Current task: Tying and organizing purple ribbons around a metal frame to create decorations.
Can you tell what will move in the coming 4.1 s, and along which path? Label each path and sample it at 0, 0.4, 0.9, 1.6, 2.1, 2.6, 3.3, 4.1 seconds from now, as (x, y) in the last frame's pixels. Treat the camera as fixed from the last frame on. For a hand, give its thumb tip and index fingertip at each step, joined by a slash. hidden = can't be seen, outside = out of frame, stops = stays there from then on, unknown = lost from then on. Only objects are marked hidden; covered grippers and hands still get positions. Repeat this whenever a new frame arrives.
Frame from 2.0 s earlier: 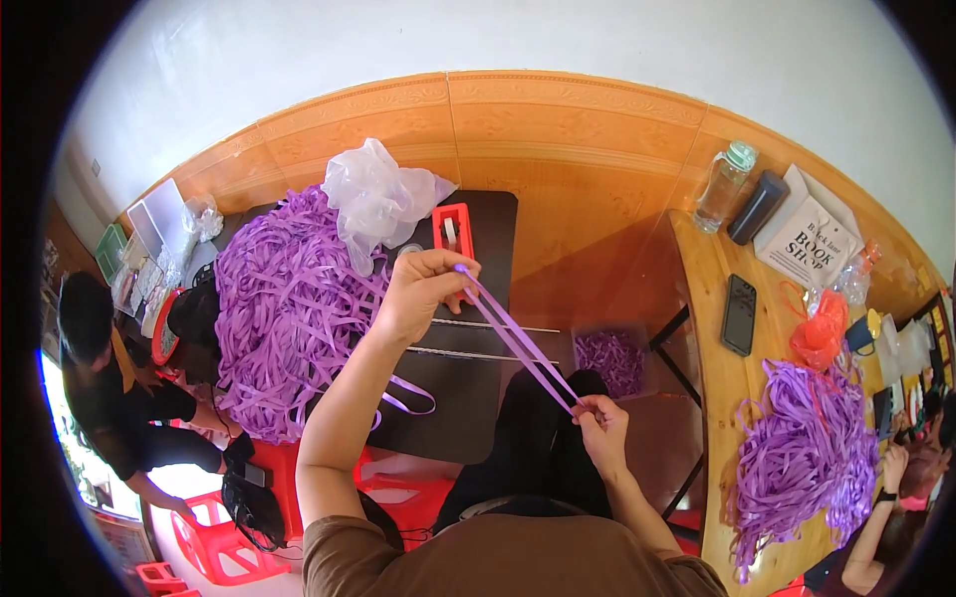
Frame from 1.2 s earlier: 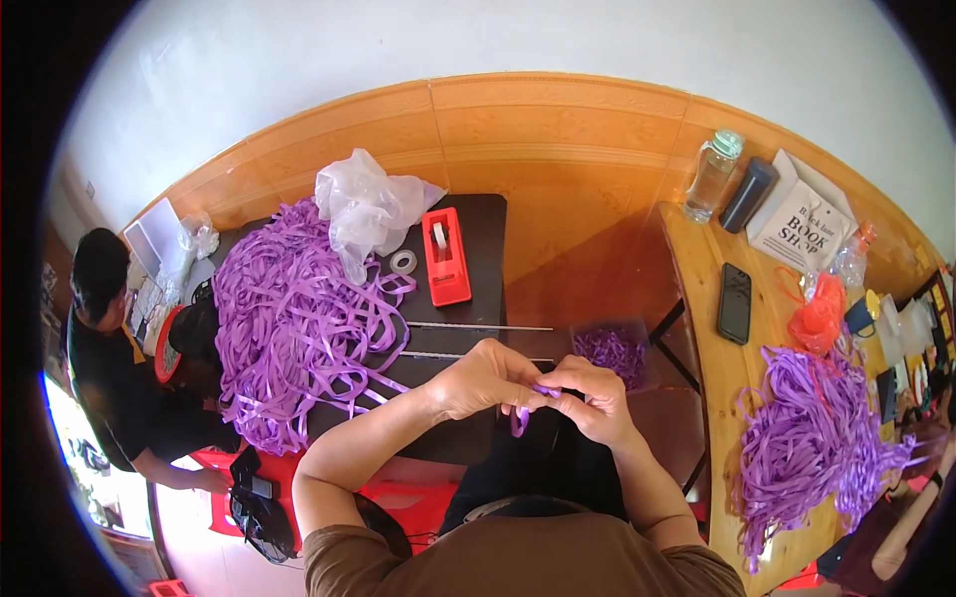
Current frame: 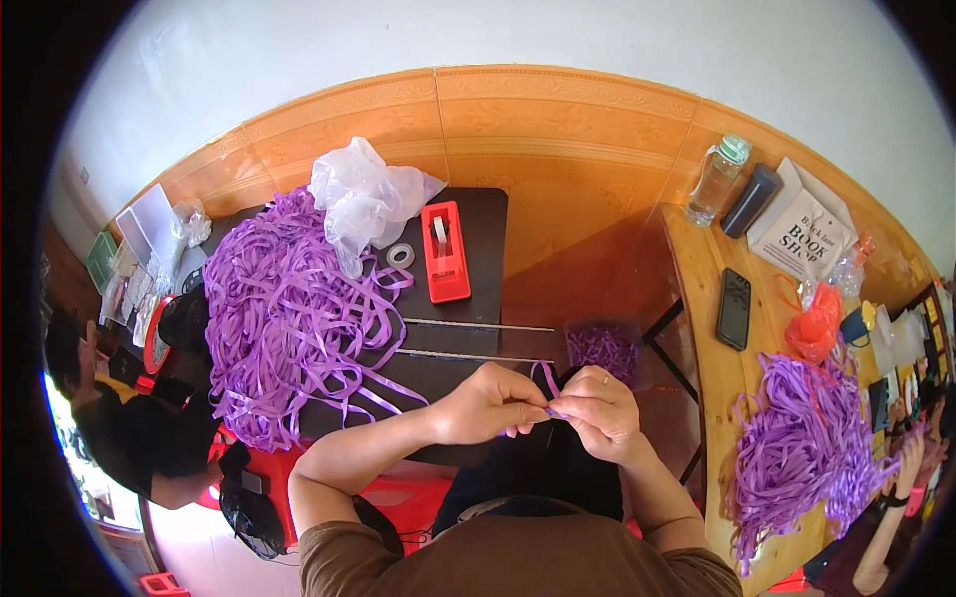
purple ribbon loop: (550, 391) (552, 382) (553, 416) (551, 423) (550, 426) (551, 397) (529, 360) (544, 370)
left hand: (542, 416)/(544, 420) (535, 393)/(542, 377) (545, 420)/(557, 416) (536, 426)/(545, 428) (534, 424)/(551, 423) (524, 385)/(548, 381) (441, 308)/(462, 315) (489, 339)/(509, 304)
right hand: (560, 411)/(556, 405) (560, 393)/(562, 377) (583, 386)/(575, 375) (576, 424)/(570, 409) (572, 405)/(568, 418) (564, 405)/(559, 407) (615, 403)/(598, 409) (618, 404)/(599, 410)

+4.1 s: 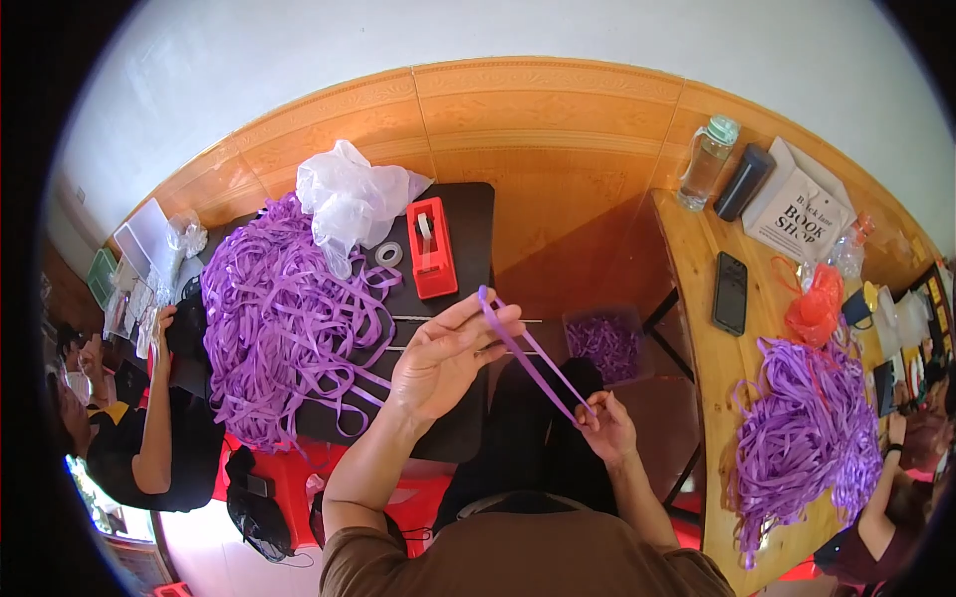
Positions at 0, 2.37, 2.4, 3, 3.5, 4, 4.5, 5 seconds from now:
purple ribbon loop: (532, 363) (523, 406) (525, 407) (530, 420) (531, 414) (546, 408) (558, 372) (536, 342)
left hand: (468, 333)/(489, 297) (512, 408)/(522, 387) (516, 411)/(525, 392) (527, 424)/(533, 422) (520, 415)/(528, 400) (527, 428)/(529, 430) (559, 399)/(563, 397) (548, 370)/(549, 364)
right hand: (613, 394)/(593, 402) (576, 409)/(581, 381) (567, 413)/(570, 384) (544, 421)/(541, 414) (541, 412)/(541, 406) (572, 401)/(567, 389) (569, 346)/(562, 335) (521, 311)/(517, 300)

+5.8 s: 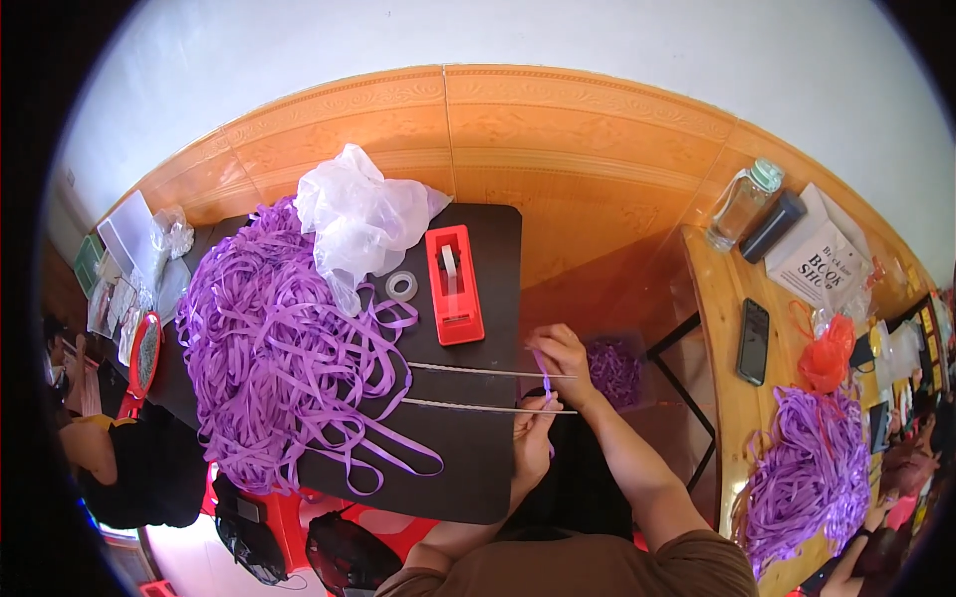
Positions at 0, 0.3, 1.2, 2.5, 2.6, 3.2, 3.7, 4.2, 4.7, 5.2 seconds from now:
purple ribbon loop: (547, 385) (548, 406) (540, 441) (533, 447) (534, 448) (535, 454) (539, 452) (540, 454) (539, 444) (536, 438)
left hand: (551, 410)/(554, 399) (561, 463)/(565, 458) (520, 515)/(532, 514) (506, 523)/(514, 520) (505, 521)/(512, 519) (503, 510)/(513, 512) (522, 502)/(532, 501) (517, 519)/(524, 517) (522, 524)/(523, 517) (515, 514)/(523, 501)
right hand: (534, 356)/(532, 347) (537, 458)/(535, 447) (543, 502)/(541, 508) (531, 516)/(532, 520) (534, 518)/(534, 521) (558, 519)/(541, 540) (549, 536)/(537, 543) (548, 528)/(547, 529) (539, 510)/(542, 514) (524, 515)/(524, 511)

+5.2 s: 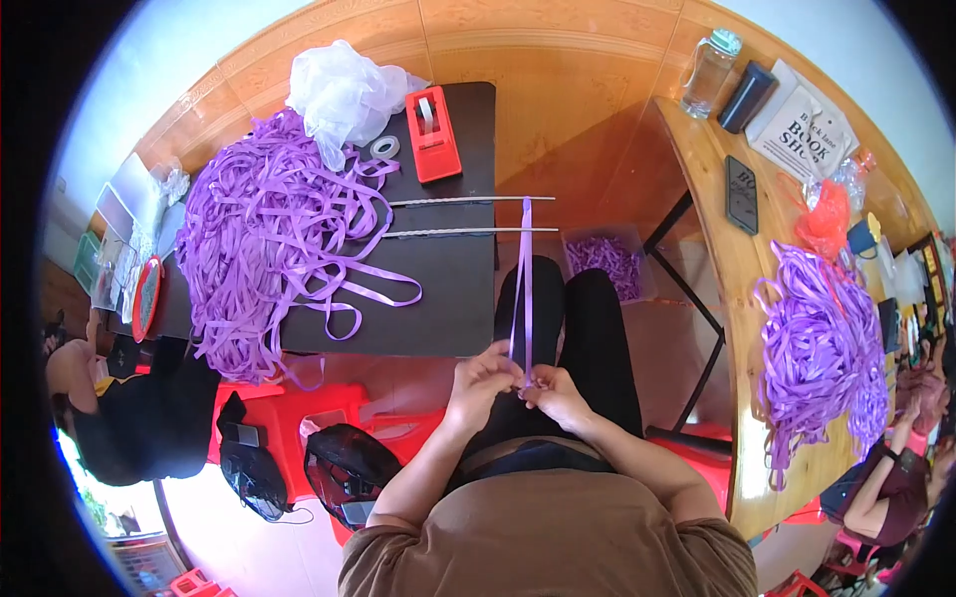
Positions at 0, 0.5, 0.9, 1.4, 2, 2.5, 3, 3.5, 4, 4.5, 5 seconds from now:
purple ribbon loop: (526, 296) (527, 302) (524, 304) (526, 304) (526, 284) (526, 284) (531, 267) (532, 166) (526, 215) (527, 249) (525, 269)
left hand: (509, 379)/(516, 363) (526, 355)/(524, 350) (525, 340)/(519, 328) (525, 335)/(526, 331) (525, 339)/(530, 340) (527, 344)/(532, 345) (523, 340)/(544, 343) (542, 298)/(549, 288) (527, 248)/(515, 228) (526, 257)/(536, 253) (525, 330)/(538, 330)
right hand: (522, 390)/(522, 386) (523, 409)/(530, 407) (524, 413)/(520, 412) (523, 413)/(520, 409) (544, 292)/(531, 275) (531, 304)/(527, 289) (532, 275)/(529, 253) (535, 142)/(533, 150) (523, 203)/(522, 209) (531, 282)/(527, 286) (558, 297)/(557, 281)

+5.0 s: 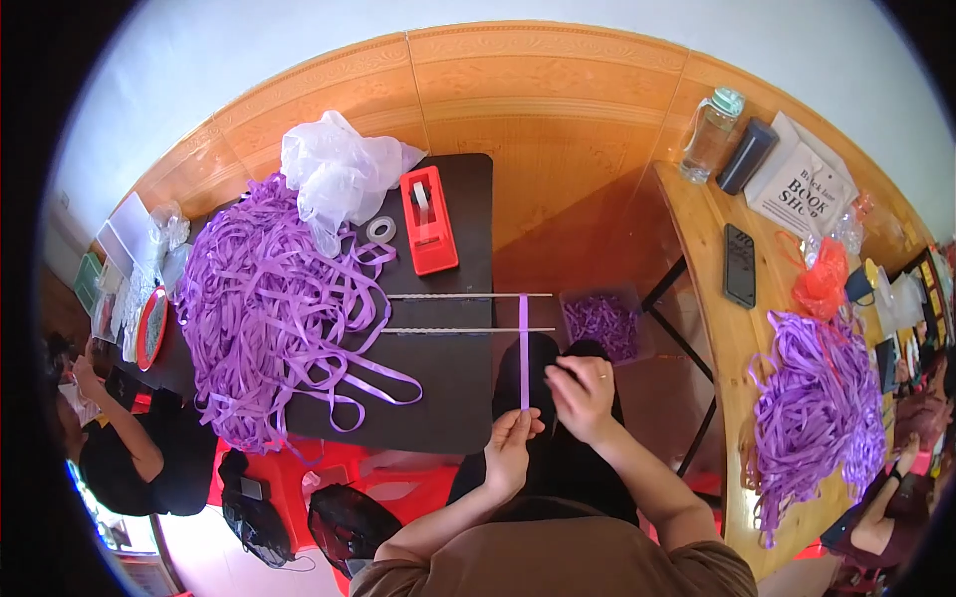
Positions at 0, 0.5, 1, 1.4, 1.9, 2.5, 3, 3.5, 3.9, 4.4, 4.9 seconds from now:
purple ribbon loop: (524, 355) (526, 361) (524, 313) (528, 303) (526, 330) (524, 317) (523, 317) (527, 318) (526, 333) (527, 328) (527, 323)
left hand: (524, 415)/(537, 413) (523, 434)/(538, 440) (537, 404)/(543, 395) (530, 340)/(519, 318) (530, 327)/(536, 317) (527, 341)/(532, 330) (489, 332)/(534, 327) (488, 312)/(546, 331) (489, 313)/(548, 329) (502, 320)/(540, 318) (506, 330)/(536, 324)
right hand: (557, 385)/(555, 372) (533, 411)/(526, 403) (534, 302)/(533, 296) (521, 280)/(530, 285) (529, 330)/(521, 330) (563, 370)/(560, 372) (584, 363)/(580, 366) (462, 243)/(462, 244) (432, 233)/(436, 239) (437, 253)/(442, 262) (445, 261)/(453, 262)

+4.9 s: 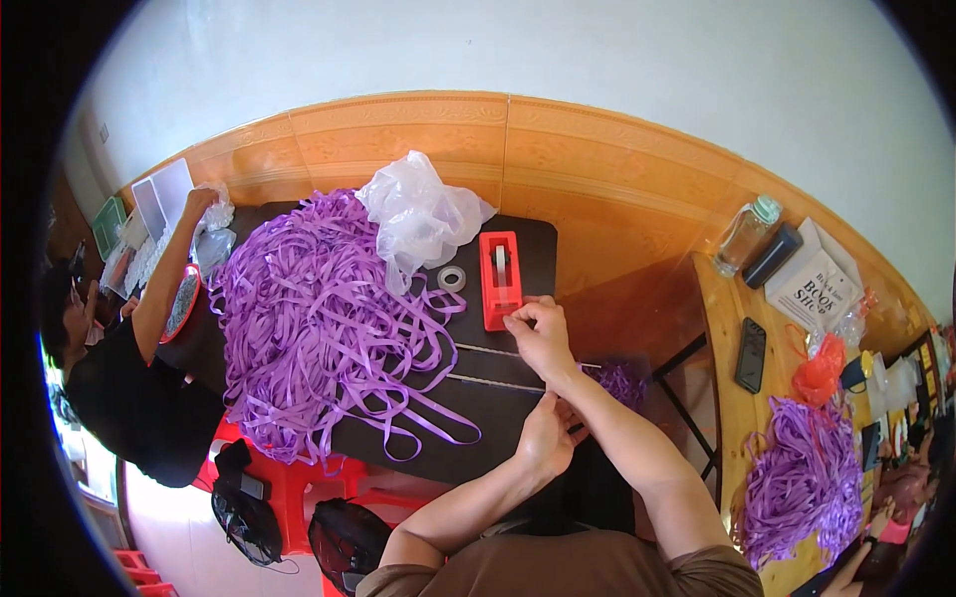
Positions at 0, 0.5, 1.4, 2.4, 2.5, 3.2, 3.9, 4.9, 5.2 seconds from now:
left hand: (555, 390)/(580, 388) (548, 384)/(583, 396) (549, 387)/(584, 400) (559, 391)/(578, 396) (559, 391)/(577, 396) (560, 393)/(582, 399) (558, 403)/(581, 400) (573, 406)/(586, 397) (572, 405)/(585, 398)
right hand: (507, 320)/(513, 322) (585, 357)/(586, 363) (574, 384)/(583, 385) (567, 382)/(583, 377) (566, 382)/(584, 377) (590, 387)/(585, 388) (566, 388)/(560, 392) (586, 378)/(583, 353) (580, 379)/(579, 355)

